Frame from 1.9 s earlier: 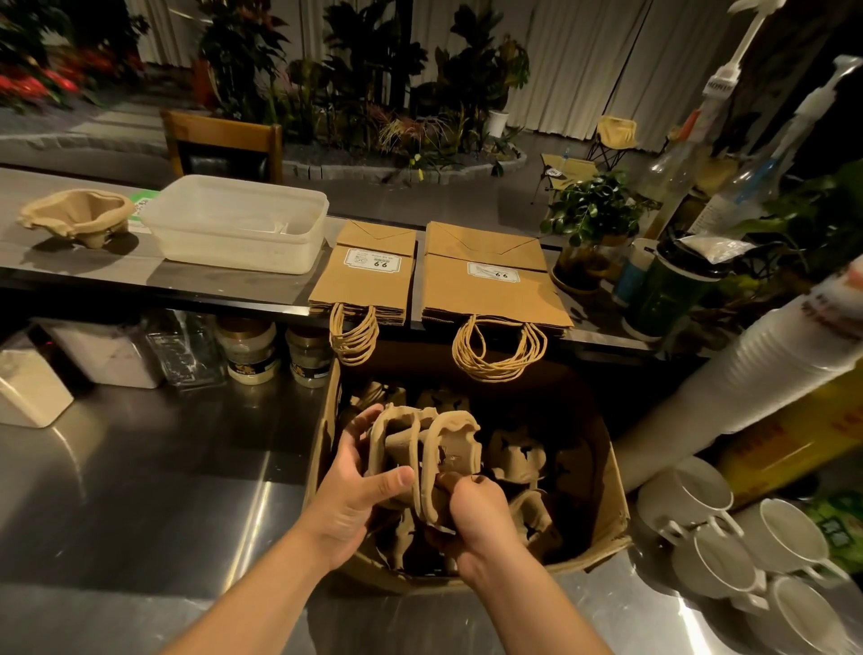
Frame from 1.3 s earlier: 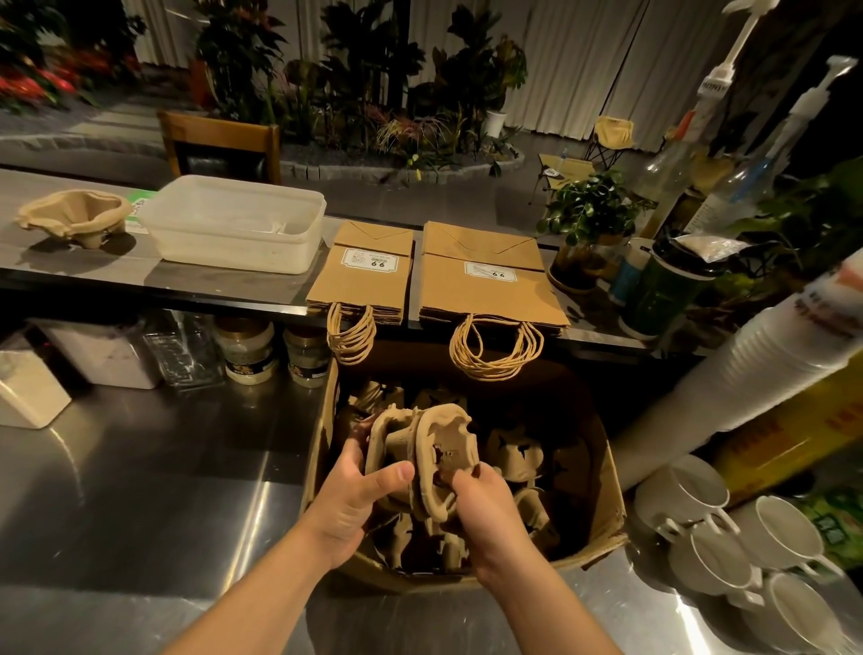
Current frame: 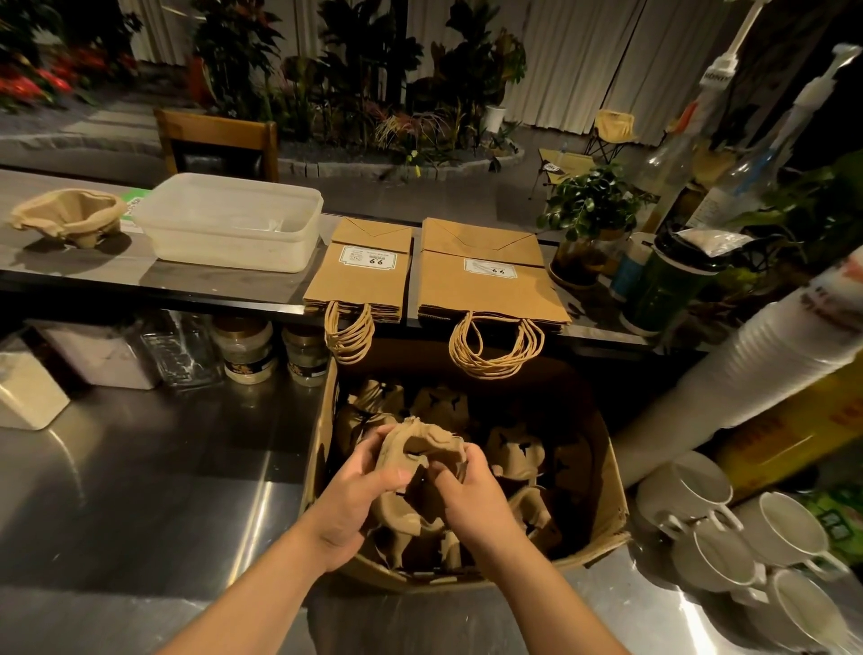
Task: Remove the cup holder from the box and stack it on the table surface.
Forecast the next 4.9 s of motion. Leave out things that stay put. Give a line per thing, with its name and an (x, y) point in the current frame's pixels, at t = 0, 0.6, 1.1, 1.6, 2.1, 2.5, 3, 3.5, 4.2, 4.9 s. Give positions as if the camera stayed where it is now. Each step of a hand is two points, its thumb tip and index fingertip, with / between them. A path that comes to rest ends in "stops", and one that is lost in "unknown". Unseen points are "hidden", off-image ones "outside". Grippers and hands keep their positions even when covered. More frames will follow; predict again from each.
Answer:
stack of pulp cup holders: (405, 483) (417, 478) (423, 486) (421, 483) (421, 481) (416, 473) (400, 459) (399, 466) (394, 465) (401, 476)
brown pulp cup holder: (515, 454) (515, 454) (515, 454) (515, 454) (510, 457) (511, 447) (506, 446) (476, 432) (462, 427) (477, 439)
brown pulp cup holder: (531, 513) (531, 513) (531, 513) (531, 513) (521, 514) (523, 515) (524, 521) (506, 521) (501, 517) (518, 524)
left hand: (418, 479)/(413, 428) (448, 490)/(433, 445) (419, 458)/(423, 437) (417, 455)/(417, 437) (416, 455)/(413, 437) (401, 438)/(411, 434) (392, 430)/(392, 417) (406, 441)/(399, 421) (419, 453)/(395, 421) (404, 451)/(399, 418)
right hand: (434, 455)/(443, 435) (432, 482)/(423, 451) (515, 452)/(532, 445) (522, 470)/(531, 485) (537, 473)/(572, 439) (531, 466)/(531, 472) (538, 455)/(515, 462) (506, 440)/(486, 453) (500, 432)/(481, 426) (510, 442)/(491, 441)

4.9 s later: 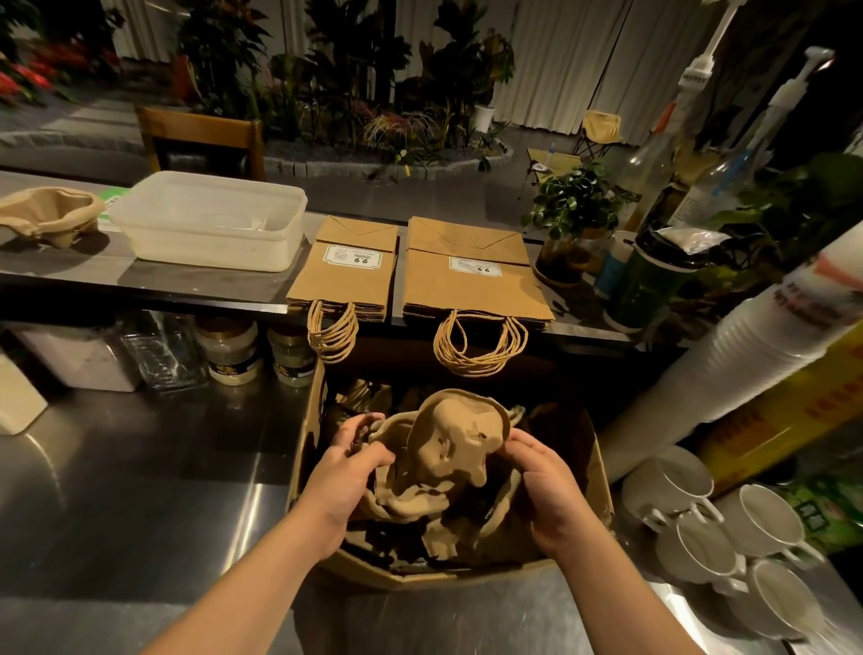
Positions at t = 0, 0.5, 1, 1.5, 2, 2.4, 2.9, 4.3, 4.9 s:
stack of pulp cup holders: (386, 475) (379, 493) (381, 489) (384, 497) (379, 496) (380, 499) (377, 488) (379, 451) (373, 480)
brown pulp cup holder: (457, 436) (462, 441) (485, 425) (470, 446) (442, 475) (427, 472) (424, 471) hidden hidden
brown pulp cup holder: (499, 520) (495, 552) (467, 536) (467, 536) (467, 536) (467, 536) (467, 536) (441, 499) (441, 448)
left hand: (389, 450)/(384, 417) (386, 451)/(391, 440) (385, 429)/(390, 418) (381, 428)/(393, 424) (381, 429)/(396, 426) (385, 421)/(400, 427) (392, 419)/(398, 417) (357, 397)/(373, 392) (365, 414)/(391, 411)
right hand: (494, 440)/(475, 439) (490, 449)/(474, 436) (496, 433)/(484, 421) (523, 422)/(484, 429) (457, 447)/(446, 412) (444, 436)/(430, 413) (446, 441)/(430, 420) (433, 507)/(462, 463) (441, 496)/(430, 476)

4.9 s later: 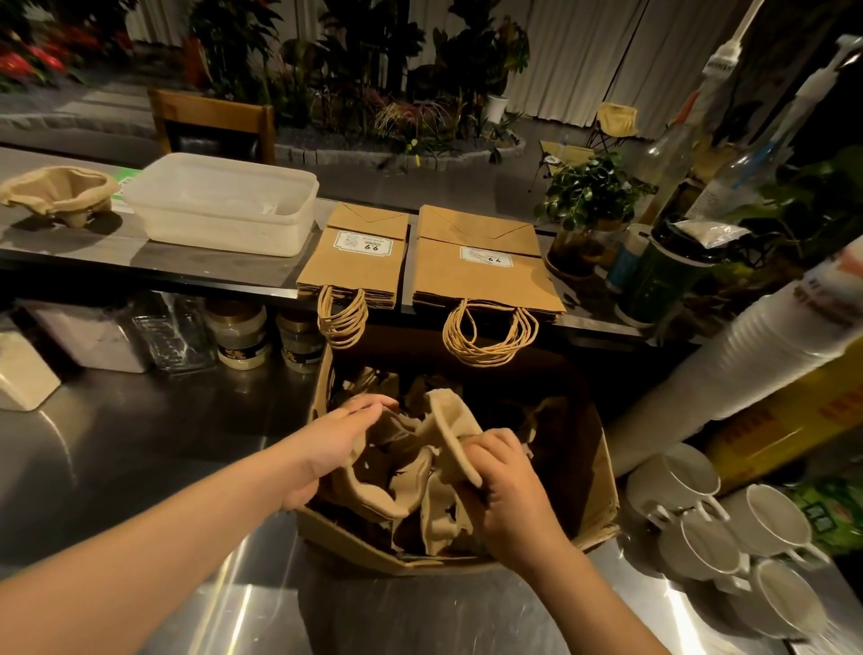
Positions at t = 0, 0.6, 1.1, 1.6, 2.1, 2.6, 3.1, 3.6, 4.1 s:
stack of pulp cup holders: (380, 466) (375, 436) (354, 417) (350, 416) (350, 416) (349, 416) (360, 426) (363, 434) (359, 442)
brown pulp cup holder: (449, 435) (390, 424) hidden hidden hidden hidden hidden hidden hidden
brown pulp cup holder: hidden hidden (364, 505) (364, 505) (372, 501) (455, 483) (502, 448) (418, 434) (395, 426)
left hand: (373, 400)/(399, 398) (386, 401)/(391, 369) (335, 394)/(340, 363) (328, 391)/(331, 362) (331, 394)/(333, 362) (326, 392)/(329, 362) (349, 405)/(352, 368) (359, 404)/(365, 377) (357, 413)/(368, 381)
right hand: (447, 484)/(436, 463) (403, 481)/(390, 449) (396, 527)/(390, 470) (381, 530)/(366, 462) (406, 508)/(399, 459) (461, 454)/(454, 443) (485, 430)/(445, 431) (420, 418)/(414, 408) (414, 416)/(419, 380)

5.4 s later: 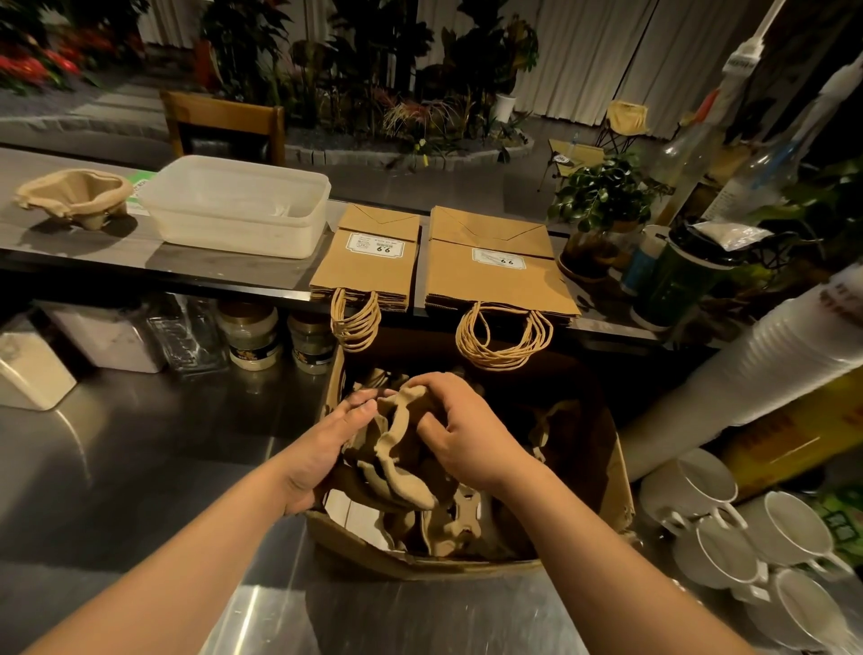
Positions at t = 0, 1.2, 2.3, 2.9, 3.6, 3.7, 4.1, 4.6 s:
stack of pulp cup holders: (375, 452) (377, 431) (377, 430) (381, 432) (377, 450) (374, 450) (372, 453) (390, 446)
brown pulp cup holder: hidden (426, 515) (442, 520) (457, 493) (444, 446) (438, 444) (425, 444) (421, 435)
left hand: (377, 411)/(392, 389) (356, 399)/(367, 375) (356, 400)/(367, 375) (359, 401)/(372, 377) (380, 403)/(395, 393) (380, 397)/(395, 391) (409, 448)/(397, 390) (400, 437)/(390, 385)
right hand: (415, 413)/(402, 385) (455, 522)/(436, 488) (430, 512)/(441, 502) (490, 507)/(460, 490) (467, 484)/(456, 460) (463, 485)/(455, 457) (461, 477)/(438, 444) (508, 464)/(502, 435)

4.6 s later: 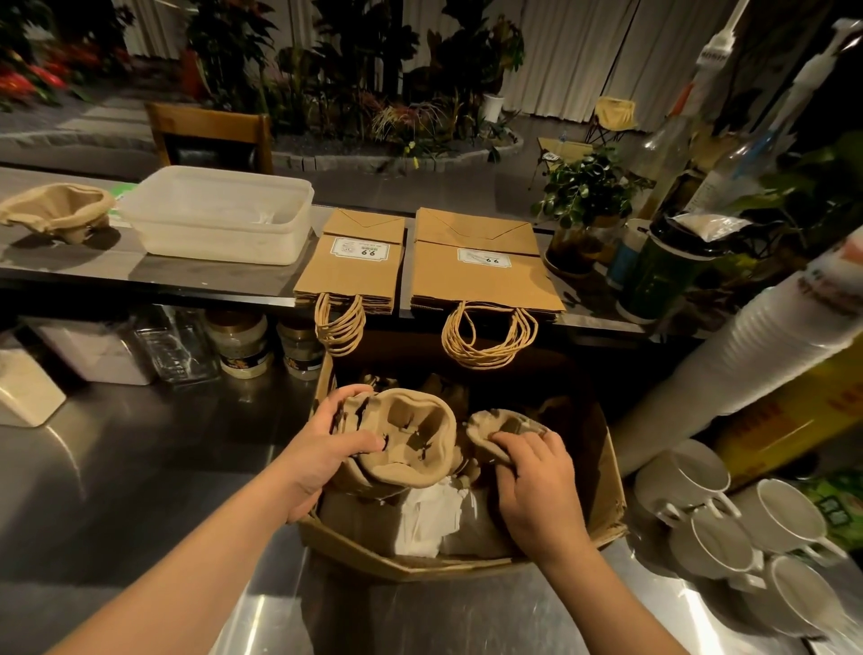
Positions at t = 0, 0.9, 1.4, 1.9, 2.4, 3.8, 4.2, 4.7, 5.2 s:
stack of pulp cup holders: (378, 448) (368, 457) (360, 457) (368, 449) (371, 435) (373, 438) (377, 452) (360, 477) (370, 475)
brown pulp cup holder: (502, 435) (411, 432) (403, 430) (381, 440) hidden hidden hidden hidden hidden
brown pulp cup holder: hidden hidden hidden hidden (448, 446) (476, 408) (472, 458) (419, 485) (426, 468)
brown pulp cup holder: hidden hidden hidden hidden hidden (463, 475) (486, 411) (452, 403) (487, 417)
left hand: (387, 440)/(377, 387) (374, 427)/(379, 393) (349, 388)/(382, 394) (375, 426)/(375, 392) (353, 417)/(362, 385) (359, 417)/(367, 387) (380, 421)/(384, 402) (392, 463)/(400, 416) (393, 455)/(392, 404)
right hand: (498, 462)/(492, 434) (414, 488)/(404, 450) (407, 485)/(394, 447) (382, 498)/(373, 455) (443, 424)/(482, 400) (479, 446)/(475, 433) (477, 450)/(476, 432) (424, 446)/(441, 424) (473, 447)/(474, 414)

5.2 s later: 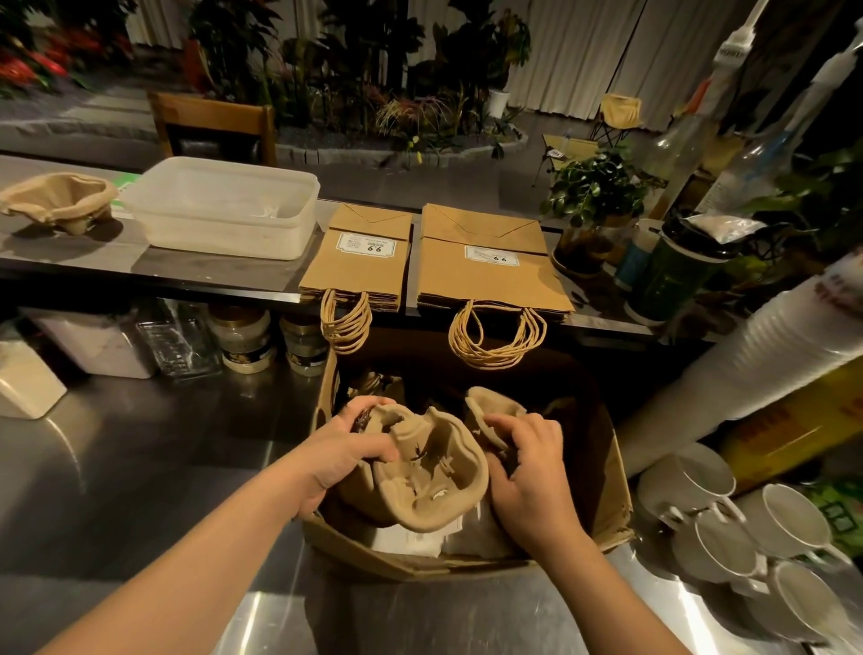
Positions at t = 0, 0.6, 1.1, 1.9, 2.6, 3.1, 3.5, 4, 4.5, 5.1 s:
stack of pulp cup holders: (375, 475) (382, 472) (385, 472) (382, 469) (403, 461) stops
brown pulp cup holder: (431, 469) (434, 470) (413, 475) hidden hidden hidden hidden hidden hidden hidden
brown pulp cup holder: (494, 419) (504, 418) (445, 443) (431, 456) hidden hidden hidden hidden hidden hidden
brown pulp cup holder: hidden hidden hidden hidden (525, 459) (525, 459) (525, 459) (525, 459) (522, 442) (529, 434)
left hand: (398, 456)/(397, 403) (401, 452)/(391, 408) (401, 429)/(389, 402) (399, 399)/(403, 407) (399, 437)/(398, 409) (399, 441)/(398, 408) (393, 434)/(397, 406) (396, 437)/(398, 407) (393, 436)/(397, 405) (400, 440)/(398, 406)
right hand: (479, 448)/(480, 415) (512, 455)/(507, 443) (490, 485)/(473, 469) (463, 445)/(449, 422) (514, 420)/(528, 393) (528, 441)/(534, 437) (516, 447)/(533, 441) (503, 468)/(529, 440) (522, 453)/(530, 450) (529, 438)/(531, 440)

